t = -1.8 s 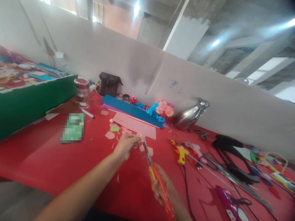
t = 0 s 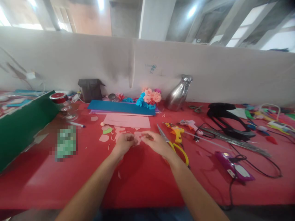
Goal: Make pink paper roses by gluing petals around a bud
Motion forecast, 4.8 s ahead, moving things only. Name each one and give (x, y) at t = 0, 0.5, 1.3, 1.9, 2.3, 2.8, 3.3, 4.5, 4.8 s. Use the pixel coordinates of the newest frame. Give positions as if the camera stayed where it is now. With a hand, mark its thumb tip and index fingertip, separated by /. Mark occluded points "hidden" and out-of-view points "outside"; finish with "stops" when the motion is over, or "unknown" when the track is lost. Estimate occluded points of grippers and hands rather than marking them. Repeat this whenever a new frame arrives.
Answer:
pink paper petal: (138, 136) (139, 139) (139, 137) (139, 137) (138, 136) (138, 138) (138, 138) (135, 140) (138, 143)
left hand: (140, 141)/(138, 141) (141, 142)/(138, 138) (139, 138)/(138, 139) (138, 137)/(137, 138) (134, 134)/(132, 135) (137, 138)/(135, 132) (137, 141)/(140, 140) (138, 138)/(136, 140) (138, 142)/(137, 145)
right hand: (143, 137)/(141, 134) (138, 139)/(139, 142) (142, 137)/(141, 140) (143, 138)/(142, 140) (145, 139)/(144, 142) (141, 135)/(139, 136) (139, 138)/(139, 142) (177, 132)/(177, 134) (177, 138)/(179, 139)

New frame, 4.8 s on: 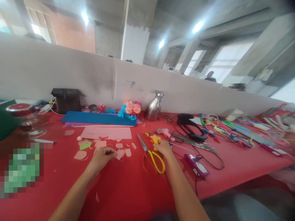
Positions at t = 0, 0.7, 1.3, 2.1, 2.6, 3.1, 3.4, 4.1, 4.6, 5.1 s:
yellow hot glue gun: (155, 140) (138, 147) (127, 158) (128, 158) (129, 156) (130, 156) (131, 156) (130, 158) (142, 144) (155, 134)
pink paper petal: (118, 154) (112, 158) (112, 158) (112, 158) (112, 158) stops
left hand: (118, 153)/(117, 157) (110, 158)/(113, 158) (108, 159)/(113, 156) (108, 159)/(112, 157) (109, 160)/(112, 158) (109, 159)/(112, 158) (108, 159)/(112, 158) (109, 159)/(112, 157) (109, 158)/(112, 156) (111, 157)/(115, 157)
right hand: (154, 145)/(156, 145) (141, 152)/(140, 153) (130, 164)/(129, 162) (128, 163)/(127, 157) (129, 162)/(128, 157) (130, 162)/(129, 158) (130, 162)/(131, 160) (128, 164)/(128, 159) (137, 149)/(137, 148) (150, 136)/(152, 140)

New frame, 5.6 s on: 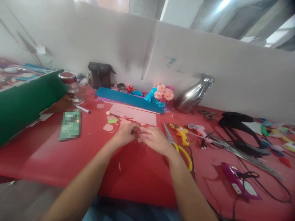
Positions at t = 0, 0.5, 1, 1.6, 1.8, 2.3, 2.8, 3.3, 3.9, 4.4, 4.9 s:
pink paper petal: (140, 136) (145, 134) (147, 133) (149, 131) (151, 130) (150, 131) (152, 131) (154, 131) (153, 131) (152, 128) (151, 129)
pink paper sheet: (133, 115) (133, 115) (133, 115) (140, 114) (140, 111) (137, 108) (133, 111) (133, 111) (135, 113) stops
left hand: (137, 135)/(140, 132) (129, 122)/(130, 118) (120, 120)/(123, 123) (125, 110)/(130, 107) (125, 105)/(128, 107) (125, 105)/(128, 106) (149, 119)/(149, 120) (149, 118)/(149, 120) (145, 99)/(141, 101) (151, 129)/(148, 126) (152, 129)/(147, 130)
right hand: (142, 137)/(139, 133) (148, 130)/(146, 130) (152, 127)/(149, 127) (155, 126)/(153, 126) (155, 126)/(153, 126) (153, 127)/(150, 129) (155, 127)/(151, 129) (159, 127)/(153, 128) (158, 126)/(154, 128) (156, 126)/(153, 128) (155, 126)/(152, 127)

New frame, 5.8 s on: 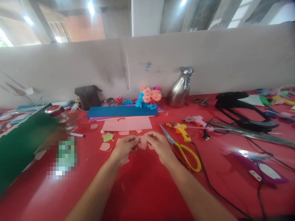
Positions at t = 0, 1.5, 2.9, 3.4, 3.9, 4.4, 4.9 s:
left hand: (142, 137)/(140, 143) (141, 140)/(140, 144) stops

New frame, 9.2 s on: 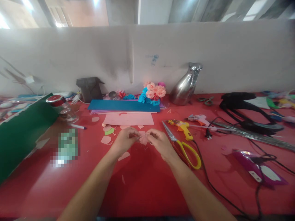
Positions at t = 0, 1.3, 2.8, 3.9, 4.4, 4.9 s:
pink paper petal: (143, 138) (143, 136) (143, 130) (141, 128) stops
left hand: (140, 137)/(142, 137) (138, 138)/(142, 138) (141, 132)/(143, 132) (142, 131)/(141, 133) stops
right hand: (146, 135)/(146, 139) (145, 136)/(145, 139) (146, 132)/(145, 133) (141, 138)/(138, 138) stops

